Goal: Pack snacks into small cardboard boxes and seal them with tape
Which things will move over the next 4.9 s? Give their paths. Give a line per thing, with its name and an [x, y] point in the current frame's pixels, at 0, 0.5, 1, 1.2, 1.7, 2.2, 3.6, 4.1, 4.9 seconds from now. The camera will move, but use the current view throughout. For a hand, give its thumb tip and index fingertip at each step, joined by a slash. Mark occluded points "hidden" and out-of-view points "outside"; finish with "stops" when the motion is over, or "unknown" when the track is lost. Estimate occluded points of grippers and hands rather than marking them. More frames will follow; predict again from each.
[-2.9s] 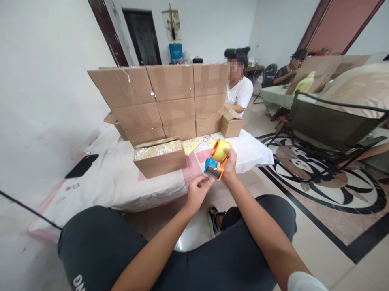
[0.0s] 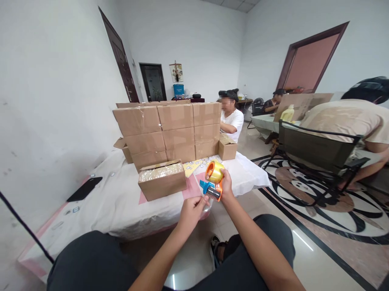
orange and blue tape dispenser: [213, 180] [212, 180] [211, 180] [210, 180] [210, 180] hidden [211, 172] stops
taped small cardboard box: [162, 180] [162, 180] [162, 180] [162, 180] [162, 180] [162, 180] [162, 180] [162, 180] [162, 171]
strip of clear tape: hidden hidden hidden hidden [205, 200] [198, 203] [188, 186] [184, 188] [178, 142]
left hand: [208, 196]/[210, 207] [209, 195]/[211, 208] [207, 197]/[206, 208] [205, 197]/[205, 205] [206, 198]/[204, 194] [198, 200]/[197, 201] [186, 192]/[186, 192] [186, 193]/[183, 191] [170, 177]/[165, 168]

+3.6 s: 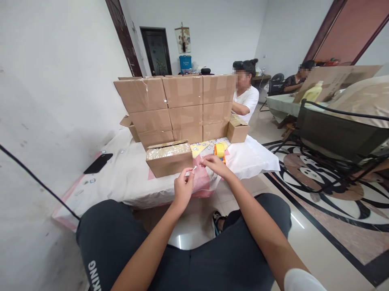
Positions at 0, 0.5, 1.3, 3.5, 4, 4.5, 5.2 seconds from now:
taped small cardboard box: [170, 159] [170, 159] [169, 149] [168, 154] [169, 158] [171, 158] [191, 137]
strip of clear tape: [196, 167] [192, 168] [186, 120] [165, 147] [167, 150] [170, 149] hidden
left hand: [193, 172]/[194, 172] [194, 173]/[191, 171] [177, 157]/[172, 147] unknown
right hand: [202, 160]/[203, 166] [194, 164]/[195, 167] [184, 120]/[190, 120] [167, 142]/[169, 144] [170, 146]/[173, 147] [170, 145]/[177, 149] [200, 161]/[206, 133]

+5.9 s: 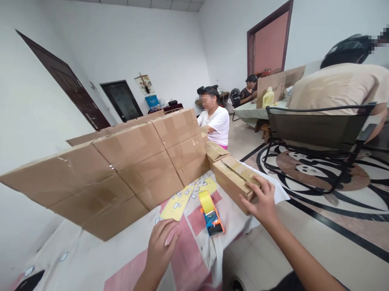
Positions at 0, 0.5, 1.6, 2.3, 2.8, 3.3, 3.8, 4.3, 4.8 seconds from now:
taped small cardboard box: [238, 183] [236, 167] stops
small cardboard box with notched flaps: hidden hidden [40, 218] [14, 225] outside outside outside outside [67, 286]
purple soft packet: hidden hidden [93, 201] [83, 202] [36, 249] [108, 290] [172, 248] [146, 228] [122, 248]
left hand: [176, 229]/[179, 225] [130, 235]/[133, 234] [66, 225]/[63, 220] [50, 232]/[57, 226] [22, 241]/[29, 234] outside outside outside outside
right hand: [242, 194]/[246, 185] [228, 180]/[240, 169] unknown

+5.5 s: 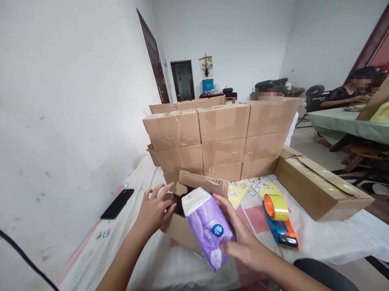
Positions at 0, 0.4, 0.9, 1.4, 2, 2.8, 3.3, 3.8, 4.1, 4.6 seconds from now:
small cardboard box with notched flaps: [188, 212] [188, 213] [198, 232] [208, 241] [213, 249] [211, 242] [214, 243] [217, 245] [217, 248] [218, 252]
purple soft packet: [208, 226] [202, 241] [214, 207] [205, 231] [207, 245] [208, 246] [217, 245] stops
left hand: [175, 206]/[173, 209] [171, 201]/[172, 200] [178, 207]/[172, 224] [183, 216]/[183, 230] [182, 218]/[177, 237] [183, 218]/[185, 233] [176, 215]/[175, 232] [177, 228]/[184, 225] [181, 230]/[189, 230] [180, 229]/[176, 207]
right hand: [223, 250]/[213, 197] [218, 267]/[208, 205] [225, 231]/[219, 196] [228, 251]/[193, 239] [217, 273]/[192, 252] [219, 278]/[202, 256] [218, 232]/[210, 232] [249, 232]/[241, 235] [252, 241]/[242, 231] [245, 227]/[247, 199]

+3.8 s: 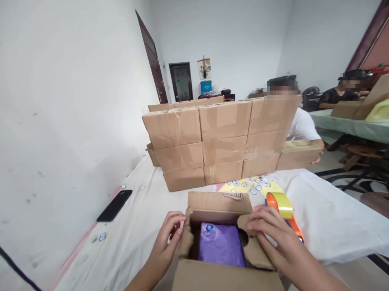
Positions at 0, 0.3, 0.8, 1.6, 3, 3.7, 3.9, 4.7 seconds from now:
orange and blue tape dispenser: [284, 214] [284, 214] [284, 214] [284, 214] [284, 214] [282, 215] [281, 215] [277, 228]
small cardboard box with notched flaps: [222, 244] [226, 246] [229, 247] [226, 224] [225, 233] [223, 234] [222, 235] [237, 261]
left hand: [179, 228]/[186, 224] [183, 230]/[191, 230] [182, 229]/[178, 206] [178, 234]/[189, 227] [189, 239]/[194, 237] [188, 234]/[193, 239] [191, 237]/[194, 236] [206, 241]/[207, 237]
right hand: [255, 230]/[247, 233] [259, 239]/[248, 229] [251, 225]/[251, 196] [251, 244]/[248, 202] [279, 207]/[281, 192] [279, 207]/[284, 197] [277, 199]/[276, 201] [272, 205]/[269, 209]

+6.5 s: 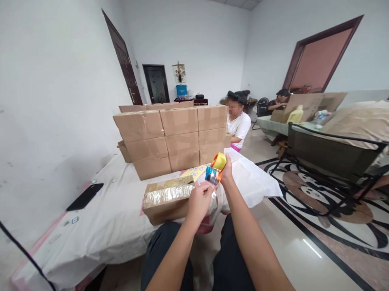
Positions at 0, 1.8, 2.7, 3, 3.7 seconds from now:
left hand: [212, 184]/[211, 196] [210, 192]/[213, 197] [205, 187]/[208, 192] [210, 189]/[212, 195] [215, 192]/[213, 200]

